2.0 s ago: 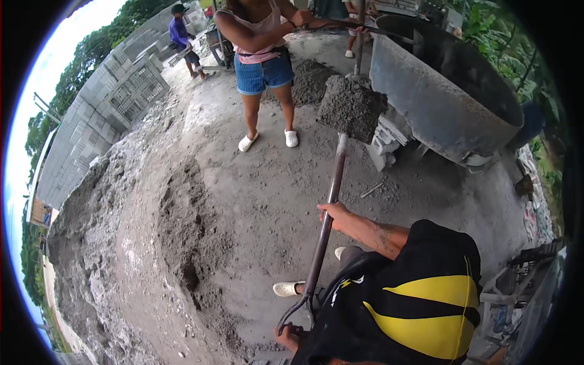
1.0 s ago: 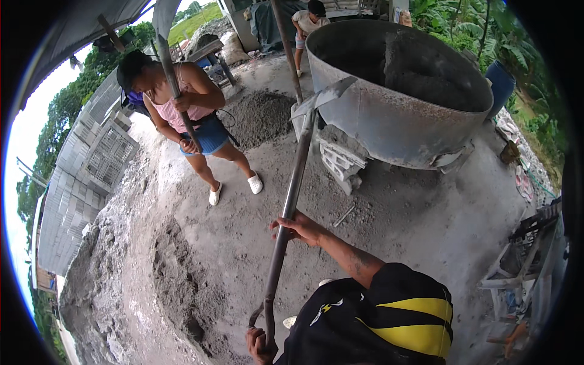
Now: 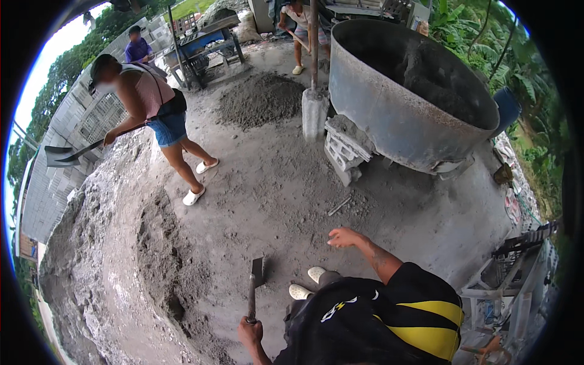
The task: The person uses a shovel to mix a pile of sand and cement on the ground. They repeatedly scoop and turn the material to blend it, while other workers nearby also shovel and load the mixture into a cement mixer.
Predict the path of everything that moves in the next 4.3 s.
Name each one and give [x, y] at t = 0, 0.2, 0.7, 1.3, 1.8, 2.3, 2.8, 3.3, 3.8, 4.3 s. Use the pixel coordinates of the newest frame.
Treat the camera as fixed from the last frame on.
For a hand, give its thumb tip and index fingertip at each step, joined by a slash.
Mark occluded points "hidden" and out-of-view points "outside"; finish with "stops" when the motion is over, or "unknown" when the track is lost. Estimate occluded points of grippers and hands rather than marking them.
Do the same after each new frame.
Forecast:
metal D-handle shovel: [252, 292] [247, 286] [237, 286] [237, 288] [245, 284] [261, 270] [273, 268] [270, 261] [268, 261] [263, 265]
left hand: [256, 323]/[252, 322] [251, 311]/[248, 311] [237, 299]/[234, 299] [236, 298]/[230, 296] [241, 298]/[235, 297] [251, 281]/[243, 281] [269, 280]/[263, 283] [262, 270]/[260, 274] [256, 269]/[255, 274] [254, 274]/[247, 280]
right hand: [329, 244]/[331, 236] [359, 253]/[362, 246] [355, 274]/[359, 266] [346, 272]/[349, 263] [353, 263]/[354, 253] [411, 119]/[414, 117] [432, 96]/[434, 107] [425, 103]/[428, 108] stops

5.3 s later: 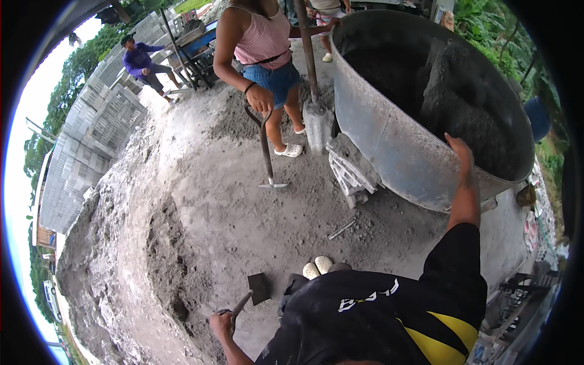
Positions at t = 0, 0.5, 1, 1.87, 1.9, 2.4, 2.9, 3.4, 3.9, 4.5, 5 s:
metal D-handle shovel: [241, 305] [240, 305] [239, 306] [225, 308] [224, 309] [209, 316] [187, 317] [184, 329] [190, 356] outside outside
left hand: [229, 314]/[226, 316] [231, 315]/[226, 317] [231, 316]/[226, 317] [214, 321]/[205, 315] [213, 321]/[204, 315] [208, 334]/[201, 325] [198, 321]/[192, 316] outside outside outside outside
right hand: [444, 132]/[449, 143] [445, 132]/[449, 143] [446, 130]/[449, 142] [444, 147]/[456, 141] [439, 155]/[451, 148] [317, 274]/[324, 272] [249, 264]/[258, 268] [179, 292]/[185, 296] [187, 344]/[188, 342] [164, 351]/[167, 350] [155, 356]/[155, 356]

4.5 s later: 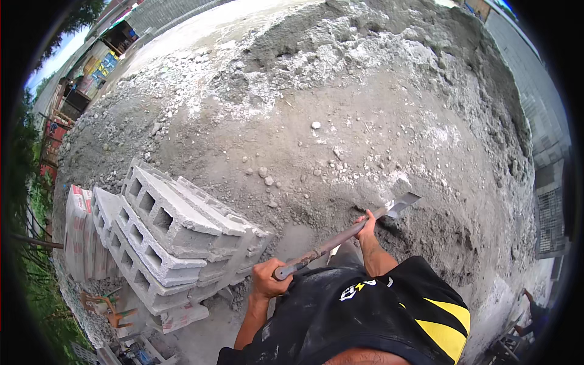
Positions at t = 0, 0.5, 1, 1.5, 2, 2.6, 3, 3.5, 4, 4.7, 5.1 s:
metal D-handle shovel: [347, 235] [344, 146] [332, 80] [311, 35] [308, 12] [311, 19] [312, 33] [314, 41] [318, 49] [405, 94] [383, 68]
left hand: [288, 270]/[282, 267] [280, 148]/[276, 148] [282, 62]/[285, 60] [287, 28]/[283, 29] [301, 11]/[296, 13] [303, 22]/[301, 23] [293, 43]/[292, 44] [285, 44]/[282, 44] [264, 40]/[262, 38] [387, 47]/[388, 47] [371, 25]/[371, 26]
right hand: [367, 209]/[365, 217] [363, 145]/[364, 147] [356, 91]/[356, 95] [313, 40]/[314, 43] [308, 21]/[307, 20] [312, 24]/[311, 32] [325, 35]/[328, 44] [312, 44]/[313, 47] [309, 52]/[309, 53] [413, 123]/[410, 125] [382, 89]/[379, 91]

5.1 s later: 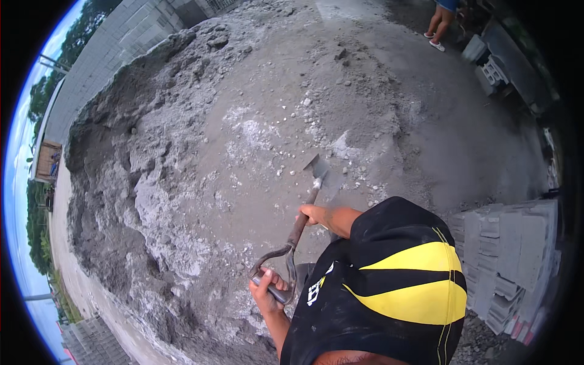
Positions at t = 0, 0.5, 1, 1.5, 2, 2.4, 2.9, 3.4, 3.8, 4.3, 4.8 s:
metal D-handle shovel: [302, 219] [278, 328] [226, 347] [230, 326] [248, 311] [258, 311] [282, 308] [353, 190] [369, 204] [320, 323] [261, 360]
left hand: [270, 276]/[269, 275] [327, 363]/[331, 364] [239, 358]/[242, 358] [256, 335]/[257, 335] [290, 329]/[293, 330] [316, 334]/[318, 337] [326, 364]/outside [321, 267]/[305, 260] [380, 243]/[364, 226] [364, 362]/[358, 364] outside
right hand: [299, 209]/[300, 213] [281, 320]/[285, 317] [245, 339]/[247, 340] [256, 323]/[254, 315] [249, 312]/[252, 309] [264, 310]/[265, 310] [284, 307]/[285, 307] [343, 180]/[343, 183] [354, 187]/[352, 190] [316, 314]/[320, 311] [277, 350]/[282, 351]

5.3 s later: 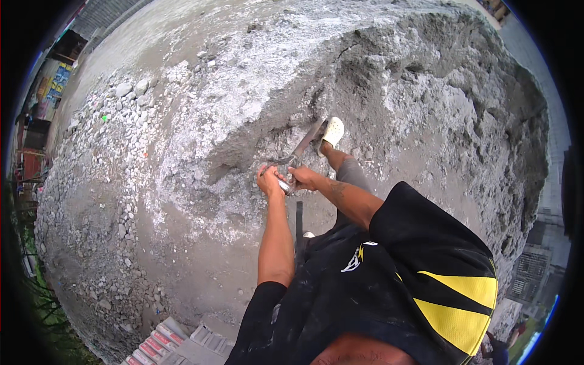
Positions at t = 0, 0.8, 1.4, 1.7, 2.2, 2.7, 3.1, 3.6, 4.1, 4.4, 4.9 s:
metal D-handle shovel: [303, 146] [298, 170] [342, 226] [386, 293] [389, 356] [308, 289] [270, 213] [287, 158] [273, 166] [307, 185] [304, 199]
left hand: [264, 175]/[257, 171] [263, 233]/[260, 234] [257, 248]/[254, 247] [341, 279]/[340, 276] [376, 353]/[380, 353] [272, 355]/[265, 346] [263, 241]/[253, 240] [268, 189]/[261, 185] [246, 208]/[238, 202] [314, 229]/[312, 228] [288, 251]/[281, 250]
right hand: [279, 174]/[282, 182] [291, 171]/[291, 172] [331, 216]/[330, 217] [385, 278]/[384, 279] [398, 349]/[395, 348] [303, 261]/[302, 262] [268, 223]/[271, 234] [281, 172]/[281, 178] [293, 242]/[293, 242] [373, 257]/[372, 256] [386, 230]/[385, 231]

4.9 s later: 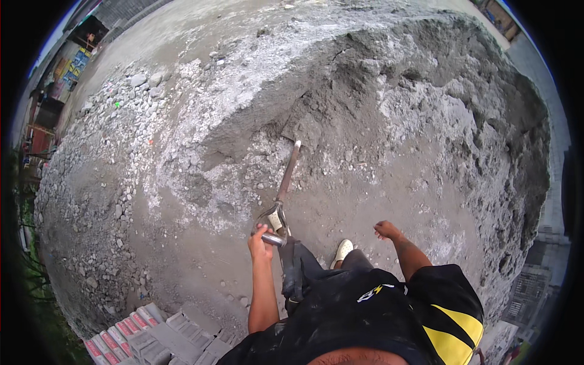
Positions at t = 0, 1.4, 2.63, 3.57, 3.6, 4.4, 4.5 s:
metal D-handle shovel: [287, 178] [354, 264] [264, 252] [251, 164] [248, 164] [285, 214] [282, 226]
left hand: [265, 227]/[259, 225] [270, 246]/[269, 241] [237, 315]/[232, 313] [243, 185]/[237, 180] [241, 190]/[235, 183] [288, 258]/[286, 256] [280, 263]/[279, 262]
right hand: [373, 227]/[373, 229] [350, 252]/[348, 252] [261, 236]/[265, 232] [263, 184]/[269, 185] [260, 186]/[267, 187] [303, 253]/[305, 253] [303, 269]/[301, 271]

